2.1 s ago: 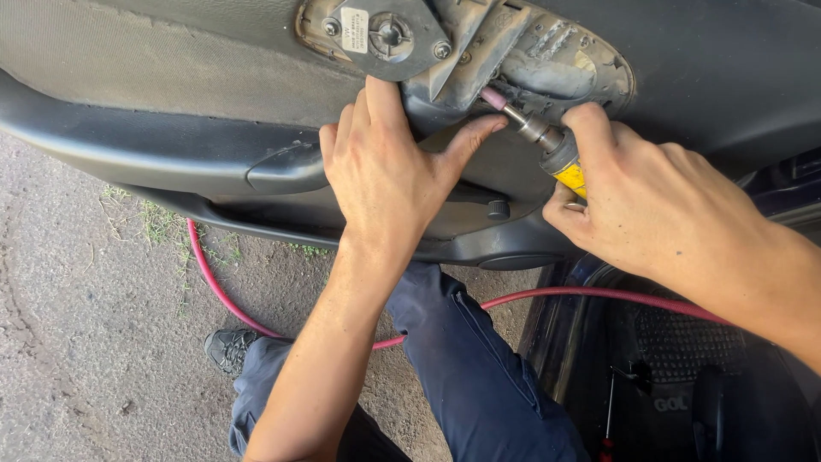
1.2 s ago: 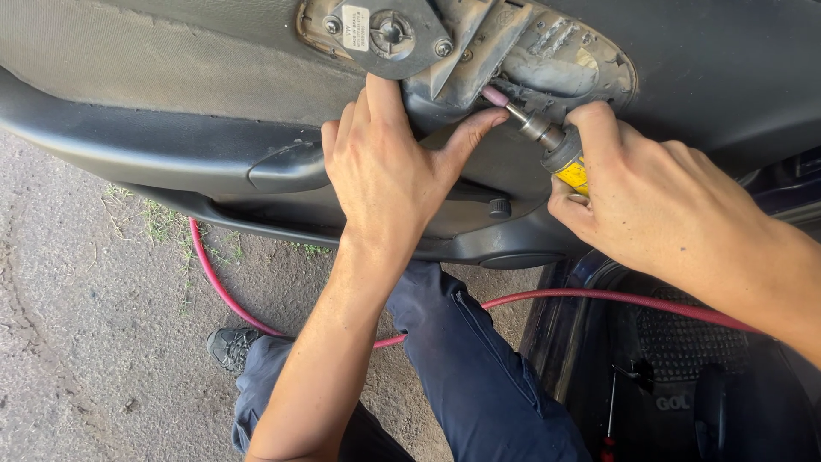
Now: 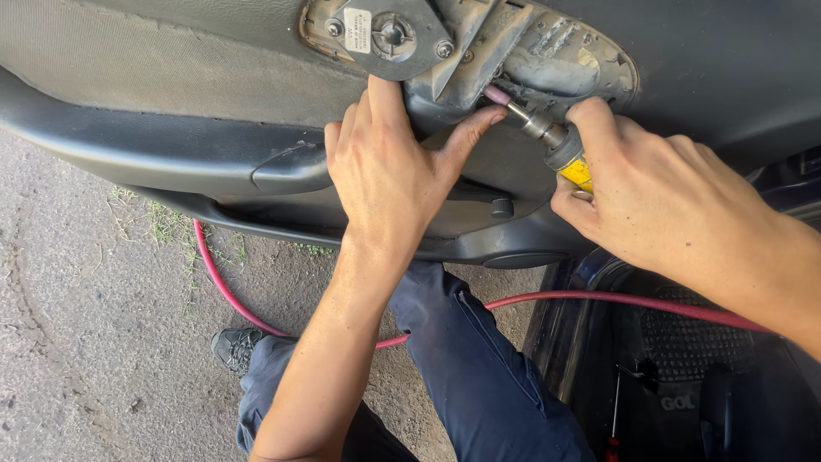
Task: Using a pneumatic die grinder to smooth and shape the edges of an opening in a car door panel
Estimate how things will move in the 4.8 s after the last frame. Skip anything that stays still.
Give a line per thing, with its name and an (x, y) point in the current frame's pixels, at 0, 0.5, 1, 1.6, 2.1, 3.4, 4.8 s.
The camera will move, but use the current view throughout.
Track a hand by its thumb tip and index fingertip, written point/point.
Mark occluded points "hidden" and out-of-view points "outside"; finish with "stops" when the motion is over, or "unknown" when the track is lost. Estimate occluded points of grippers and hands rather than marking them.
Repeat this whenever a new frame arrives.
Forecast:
yellow pneumatic die grinder: (572, 164) (573, 164) (570, 164) (570, 164) (573, 163) (575, 165) (485, 221)
left hand: (503, 113)/(402, 94) (501, 113)/(400, 91) (501, 108)/(402, 92) (498, 107)/(402, 91) (495, 107)/(400, 81) (489, 104)/(403, 81) (500, 172)/(404, 121)
right hand: (573, 190)/(588, 133) (572, 187)/(588, 134) (569, 187)/(587, 132) (567, 186)/(587, 135) (570, 183)/(590, 139) (574, 189)/(594, 141) (463, 218)/(470, 190)

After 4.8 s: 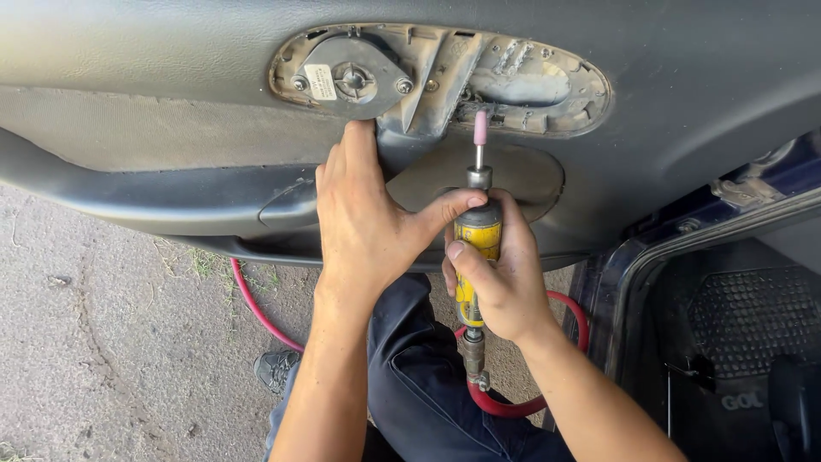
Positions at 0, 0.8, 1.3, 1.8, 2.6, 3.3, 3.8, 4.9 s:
yellow pneumatic die grinder: (477, 244) (468, 233) (482, 231) (479, 231) (482, 229) (468, 229) (485, 228) (526, 327)
left hand: (482, 196)/(384, 158) (480, 214)/(385, 151) (498, 210)/(382, 154) (495, 210)/(382, 159) (499, 212)/(379, 153) (483, 213)/(382, 141) (500, 204)/(375, 131) (461, 137)/(386, 155)
right hand: (454, 244)/(461, 213) (450, 234)/(458, 205) (462, 228)/(476, 203) (460, 232)/(475, 200) (461, 226)/(475, 202) (449, 226)/(463, 201) (466, 225)/(480, 199) (507, 364)/(490, 312)

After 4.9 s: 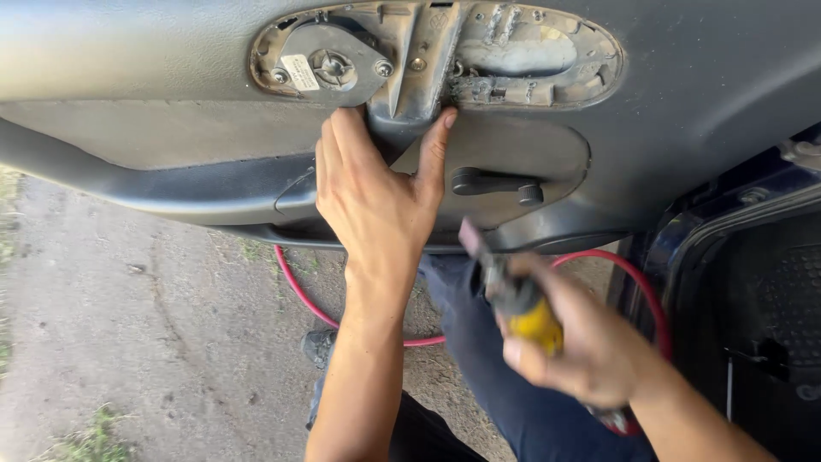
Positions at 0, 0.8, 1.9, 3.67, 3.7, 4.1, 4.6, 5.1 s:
yellow pneumatic die grinder: (529, 314) outside outside outside outside outside stops
car door with gray panel: (398, 131) (473, 134) (523, 116) (412, 148) (417, 147) (433, 134) (444, 139) (441, 119)
left hand: (447, 116)/(374, 139) (518, 104)/(427, 80) (548, 52)/(520, 90) (455, 142)/(464, 137) (449, 142)/(466, 147) (442, 134)/(473, 124) (473, 137)/(490, 89) (450, 120)/(458, 93)
right hand: (506, 352)/(492, 298) outside outside outside outside outside outside/(645, 367) outside/(532, 445)

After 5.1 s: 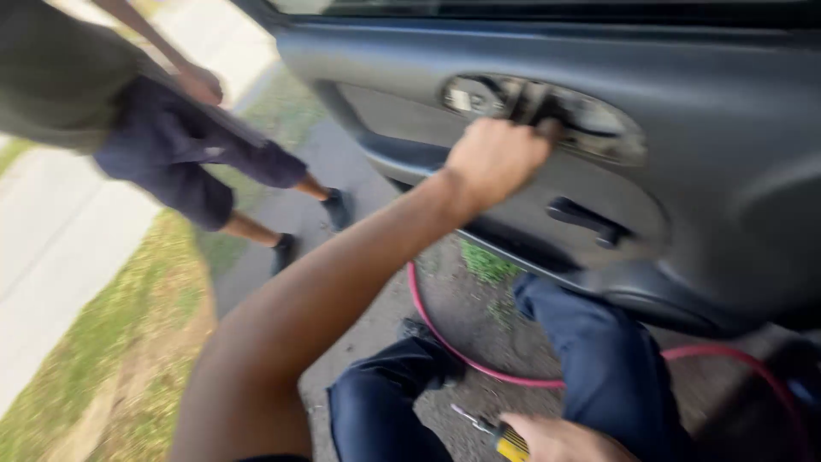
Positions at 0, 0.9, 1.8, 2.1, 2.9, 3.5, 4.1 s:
yellow pneumatic die grinder: (512, 444) (518, 417) (605, 209) (598, 199) (586, 193) stops
car door with gray panel: (520, 148) (490, 154) stops
left hand: (523, 150)/(537, 136) (507, 216)/(474, 237) (560, 230)/(573, 186) (551, 220)/(559, 179) (528, 189)/(455, 136) (510, 186)/(455, 135) (511, 188)/(454, 136)
right hand: outside/(502, 416) (517, 427)/(519, 416) (591, 236)/(622, 195) (584, 230)/(620, 193) (582, 221)/(607, 187) stops

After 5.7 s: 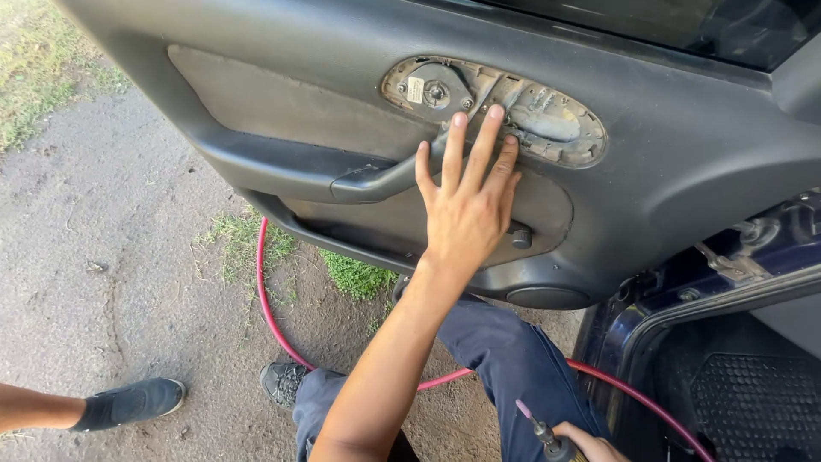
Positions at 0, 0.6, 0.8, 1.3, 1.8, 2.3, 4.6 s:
left hand: (514, 171)/(513, 142) (524, 167)/(519, 135) (521, 169)/(521, 143) (543, 205)/(514, 206) (571, 221)/(535, 191) (557, 211)/(526, 153) (560, 227)/(549, 162)
right hand: outside/(545, 440) (544, 449)/(537, 437) (541, 461)/(536, 436) outside/(536, 423) outside/(536, 442) outside/(539, 419) outside/(524, 439)

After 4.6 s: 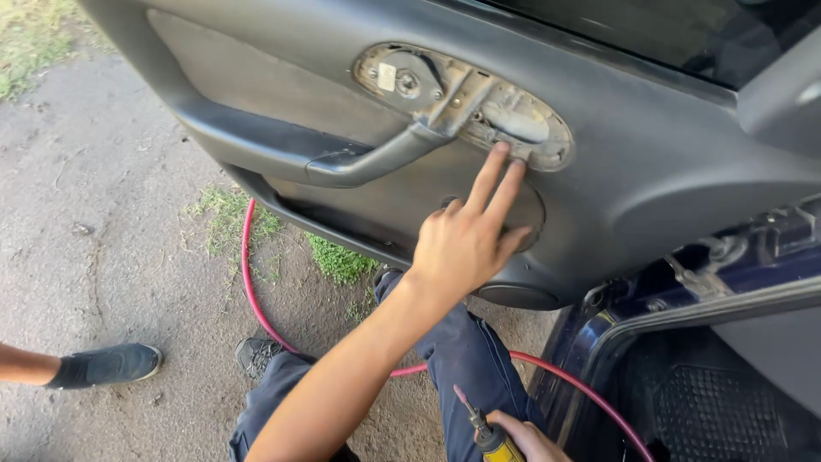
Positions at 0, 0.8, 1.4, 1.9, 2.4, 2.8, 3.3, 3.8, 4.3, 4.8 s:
yellow pneumatic die grinder: (498, 445) outside outside outside outside outside outside outside hidden hidden
chrome and black door handle: hidden (657, 461) (657, 461) (657, 461) (657, 461) (657, 461) (663, 459) (690, 402) (529, 267) (474, 201)
left hand: (524, 230)/(516, 163) (429, 301)/(431, 291) (457, 317)/(453, 314) (457, 310)/(454, 304) (424, 316)/(409, 310) (435, 322)/(431, 310) (433, 321)/(430, 309) (452, 325)/(451, 307) (432, 305)/(431, 293) (424, 326)/(419, 312)
right hand: outside/(474, 434) outside outside unknown

